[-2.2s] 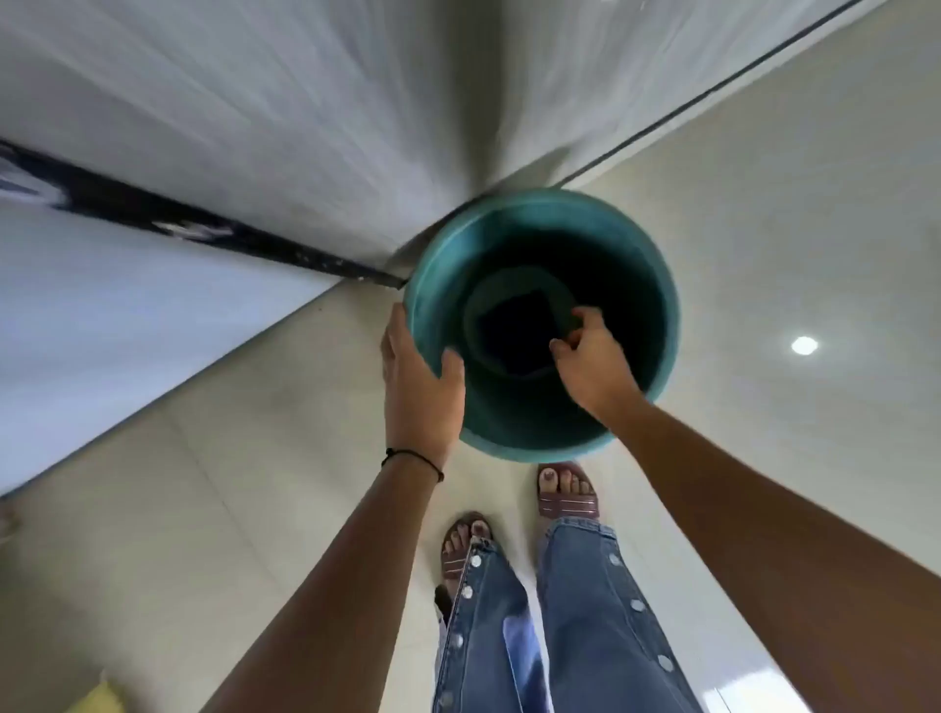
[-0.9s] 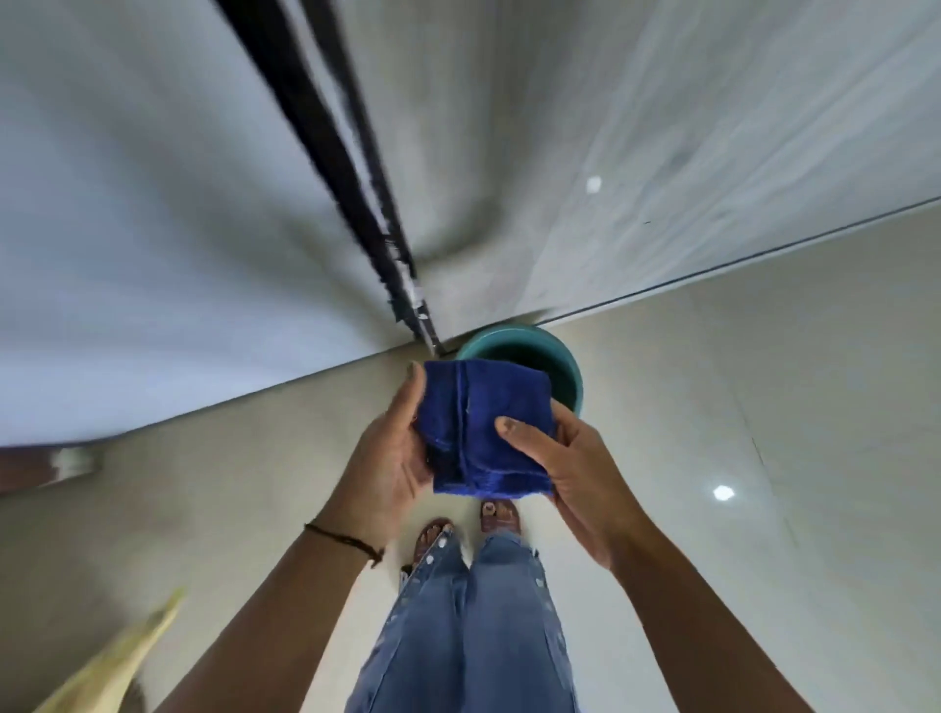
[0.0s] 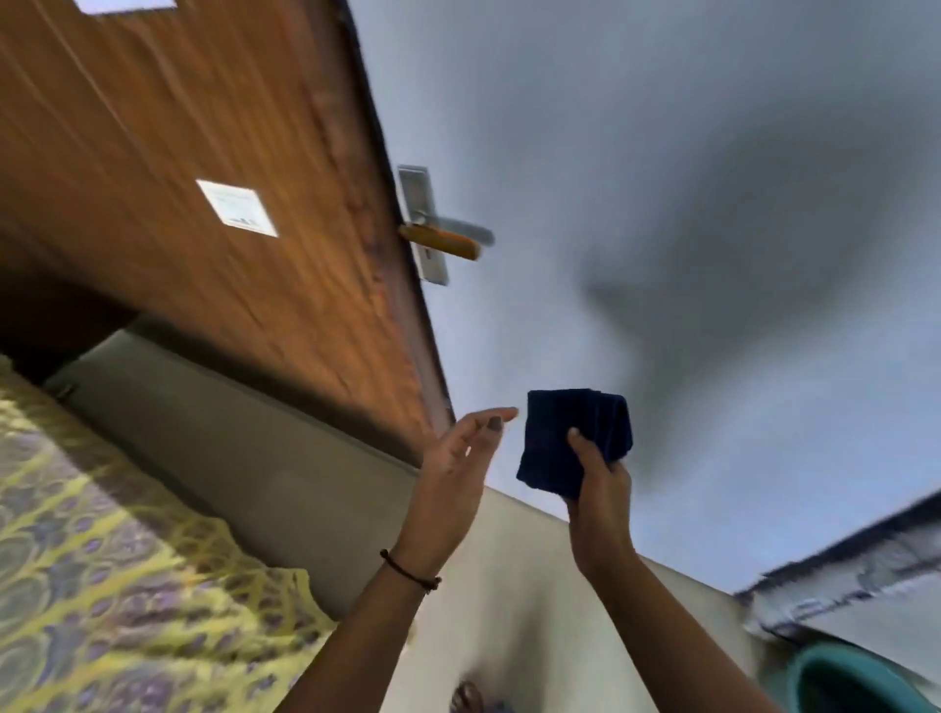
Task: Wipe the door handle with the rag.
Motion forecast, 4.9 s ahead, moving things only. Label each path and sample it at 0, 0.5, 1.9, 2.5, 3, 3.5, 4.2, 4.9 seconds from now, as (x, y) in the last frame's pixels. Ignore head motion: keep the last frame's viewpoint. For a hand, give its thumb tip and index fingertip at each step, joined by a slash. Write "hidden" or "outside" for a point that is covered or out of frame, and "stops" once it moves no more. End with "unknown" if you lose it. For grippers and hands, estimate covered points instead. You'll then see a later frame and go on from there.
dark blue rag: (570, 438) (451, 202) (405, 227) (406, 222) (406, 227) (473, 269) (438, 264) (446, 250)
left hand: (502, 422)/(522, 415) (349, 207)/(332, 159) (343, 186)/(314, 132) (351, 189)/(318, 134) (361, 195)/(318, 134) (369, 201)/(335, 144) stops
right hand: (567, 437)/(568, 426) (445, 221)/(448, 175) (387, 225)/(399, 224) (386, 227)/(399, 213) (382, 227)/(404, 215) (461, 269)/(468, 260) (436, 251)/(443, 250) (430, 253)/(459, 241)

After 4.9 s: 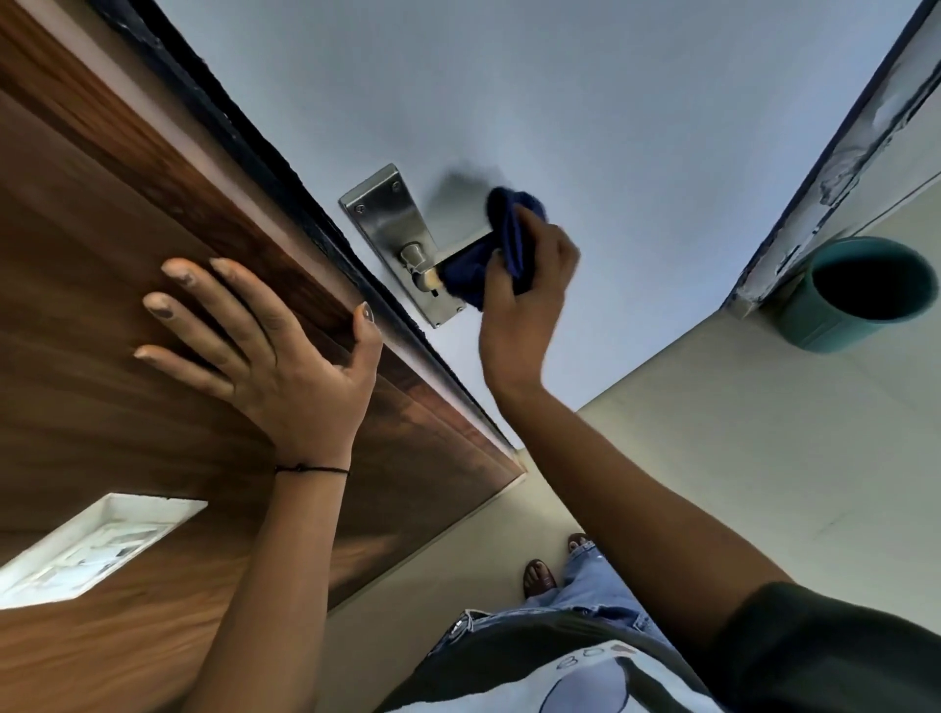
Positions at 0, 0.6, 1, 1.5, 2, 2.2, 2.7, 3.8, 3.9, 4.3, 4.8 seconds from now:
dark blue rag: (494, 253) (426, 306) (499, 259) (412, 336) (529, 254) (496, 242) (529, 225) (523, 271) (484, 295) (427, 325) (601, 315)
left hand: (344, 294)/(204, 271) (344, 295)/(204, 275) (345, 295)/(206, 273) (343, 293)/(208, 273) (341, 295)/(209, 268) (343, 295)/(213, 268) (348, 295)/(216, 265) (352, 301)/(218, 267) (353, 301)/(222, 267) (351, 301)/(227, 259) (519, 311)/(437, 228)
right hand: (495, 271)/(515, 221) (424, 329)/(432, 279) (501, 279)/(513, 236) (418, 339)/(399, 298) (565, 252)/(550, 202) (481, 251)/(487, 205) (526, 235)/(510, 190) (526, 254)/(515, 241) (486, 278)/(471, 266) (422, 307)/(428, 286) (611, 305)/(616, 268)

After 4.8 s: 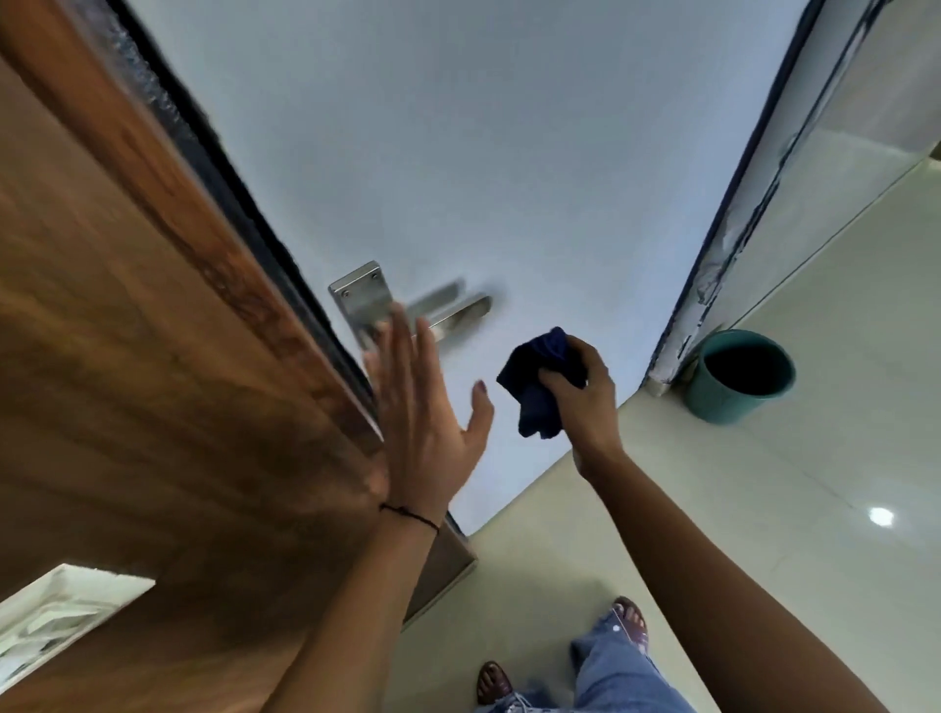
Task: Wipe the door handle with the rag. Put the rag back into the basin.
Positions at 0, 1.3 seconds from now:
dark blue rag: (540, 379) (898, 291)
left hand: (476, 373)/(415, 306) (892, 294)/(875, 287)
right hand: (546, 371)/(548, 342) (917, 294)/(914, 291)

